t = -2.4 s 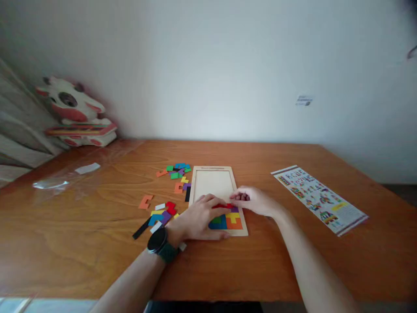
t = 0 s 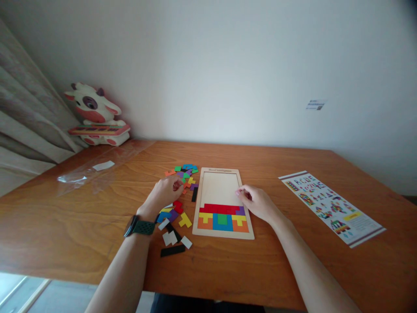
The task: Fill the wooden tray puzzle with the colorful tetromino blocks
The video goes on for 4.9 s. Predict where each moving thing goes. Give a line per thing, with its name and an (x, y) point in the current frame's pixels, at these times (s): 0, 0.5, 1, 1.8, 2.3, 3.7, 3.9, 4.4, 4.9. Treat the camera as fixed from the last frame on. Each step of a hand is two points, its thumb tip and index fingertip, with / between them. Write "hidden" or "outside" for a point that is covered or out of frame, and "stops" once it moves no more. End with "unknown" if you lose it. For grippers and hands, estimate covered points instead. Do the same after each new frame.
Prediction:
yellow T-shaped block: (184, 221) (184, 221) (184, 221) (184, 221) (184, 218) (201, 187) (202, 187) (203, 200) (203, 203)
purple block: (173, 215) (174, 217) (178, 208) (182, 204) stops
left hand: (183, 186)/(182, 187) (178, 215)/(175, 206) (183, 203)/(177, 203) (177, 207)/(174, 208) (181, 226)/(183, 218) (199, 191)/(203, 185) (201, 190)/(202, 185) (206, 195)/(205, 194) (206, 196)/(203, 196)

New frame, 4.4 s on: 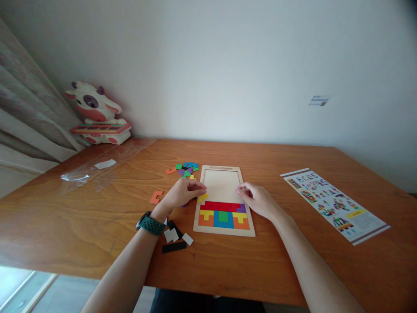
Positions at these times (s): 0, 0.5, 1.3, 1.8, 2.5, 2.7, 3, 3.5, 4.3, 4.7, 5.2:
red zigzag block: (177, 202) (177, 202) (177, 202) (177, 202) (177, 202) (177, 202) (177, 202) (177, 202) (177, 202) (183, 201) (185, 206)
purple block: (183, 202) (183, 202) (183, 202) (183, 202) (183, 202) (180, 208) (179, 207) (184, 200) (187, 192) stops
left hand: (207, 192)/(206, 191) (207, 194)/(204, 194) (207, 196)/(206, 195) (208, 196)/(207, 197) (187, 187)/(179, 188) (189, 203)/(183, 195) (184, 207)/(180, 202) (189, 203)/(184, 199) (190, 186)/(181, 188) (178, 206)/(173, 202) (183, 212)/(178, 205)

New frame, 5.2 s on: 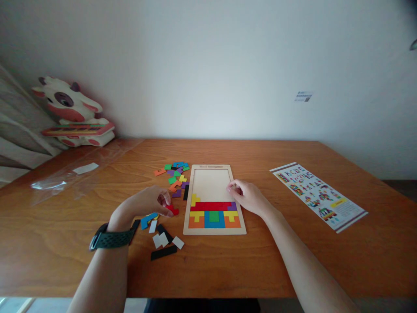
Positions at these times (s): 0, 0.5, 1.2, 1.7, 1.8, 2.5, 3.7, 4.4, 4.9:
red zigzag block: (172, 210) (195, 198) (201, 196) (202, 199) stops
orange notched block: (175, 186) hidden hidden hidden hidden hidden hidden hidden (202, 193)
left hand: (173, 215)/(168, 208) (194, 196)/(193, 196) (198, 188)/(199, 191) (198, 190)/(198, 193) (197, 190)/(198, 192) (199, 191)/(198, 195) (180, 184)/(179, 176) (177, 184)/(181, 182) (205, 192)/(202, 192)
right hand: (230, 190)/(228, 190) (226, 187)/(225, 189) (208, 203)/(205, 202) (209, 200)/(206, 200) (209, 200)/(206, 200) (202, 210)/(201, 202) (220, 190)/(217, 185) (220, 190)/(217, 186) (215, 194)/(213, 190)

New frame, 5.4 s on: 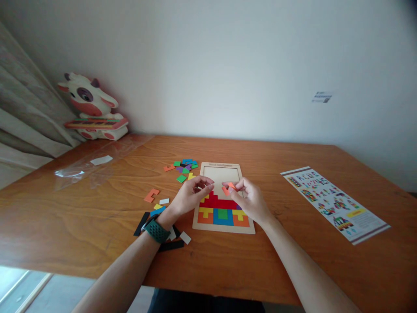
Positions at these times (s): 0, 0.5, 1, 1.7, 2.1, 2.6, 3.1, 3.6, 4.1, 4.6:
orange notched block: (228, 188) (241, 179) (223, 187) (223, 192) (235, 194) (236, 197) stops
orange notched block: (169, 168) (169, 168) (169, 168) (169, 168) (169, 168) (169, 168) (169, 168) (169, 168) (169, 168) (174, 175)
left hand: (214, 186)/(213, 184) (214, 190)/(213, 190) (219, 192)/(220, 189) (219, 192)/(220, 189) (217, 197)/(218, 195) (216, 198)/(217, 198) (199, 182)/(202, 182) (170, 177)/(173, 173) (176, 177)/(177, 172) (176, 176)/(174, 174)
right hand: (228, 189)/(235, 193) (240, 178)/(243, 181) (227, 191)/(223, 188) (229, 190)/(227, 187) (238, 191)/(235, 191) (239, 195)/(236, 195) (240, 189)/(236, 188) (243, 185)/(238, 180) stops

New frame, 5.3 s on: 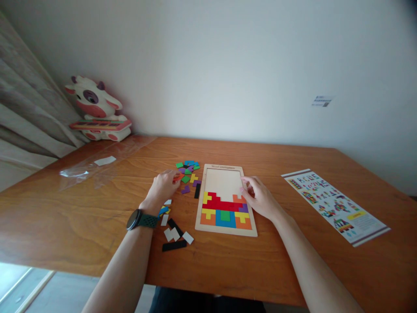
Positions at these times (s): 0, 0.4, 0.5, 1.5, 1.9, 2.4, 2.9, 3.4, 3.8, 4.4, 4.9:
orange notched block: (177, 177) (179, 178) (184, 179) (228, 189) (227, 195) (227, 198) stops
left hand: (177, 180)/(179, 175) (178, 178)/(184, 177) (184, 178)/(189, 176) (221, 203)/(225, 191) (221, 205)/(228, 197) (221, 205)/(227, 198) (212, 196)/(218, 189) (207, 190)/(212, 189) (192, 182)/(196, 178) (189, 181)/(192, 181) (194, 180)/(193, 180)
right hand: (242, 188)/(239, 180) (242, 189)/(238, 181) (242, 189)/(238, 182) (233, 189)/(230, 184) (231, 195)/(227, 191) (232, 196)/(229, 194) (232, 194)/(229, 195) (232, 194)/(230, 195) (232, 195)/(230, 189) (244, 179)/(241, 178) (242, 181)/(239, 179)

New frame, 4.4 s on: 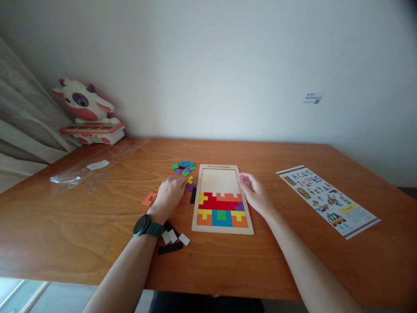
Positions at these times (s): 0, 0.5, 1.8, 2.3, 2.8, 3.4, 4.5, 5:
purple block: hidden hidden hidden hidden (183, 191) (186, 187) (217, 195) (228, 183)
left hand: (185, 182)/(188, 183) (190, 181)/(188, 181) (194, 189)/(190, 186) (191, 184)/(192, 182) (190, 193)/(189, 189) (194, 192)/(192, 189) (216, 200)/(216, 197) (210, 188)/(209, 186)
right hand: (239, 178)/(237, 177) (237, 180)/(234, 179) (235, 181)/(233, 181) (235, 182)/(233, 181) (235, 181)/(233, 180) (235, 182)/(232, 181) (217, 200)/(216, 198) (230, 183)/(230, 185)

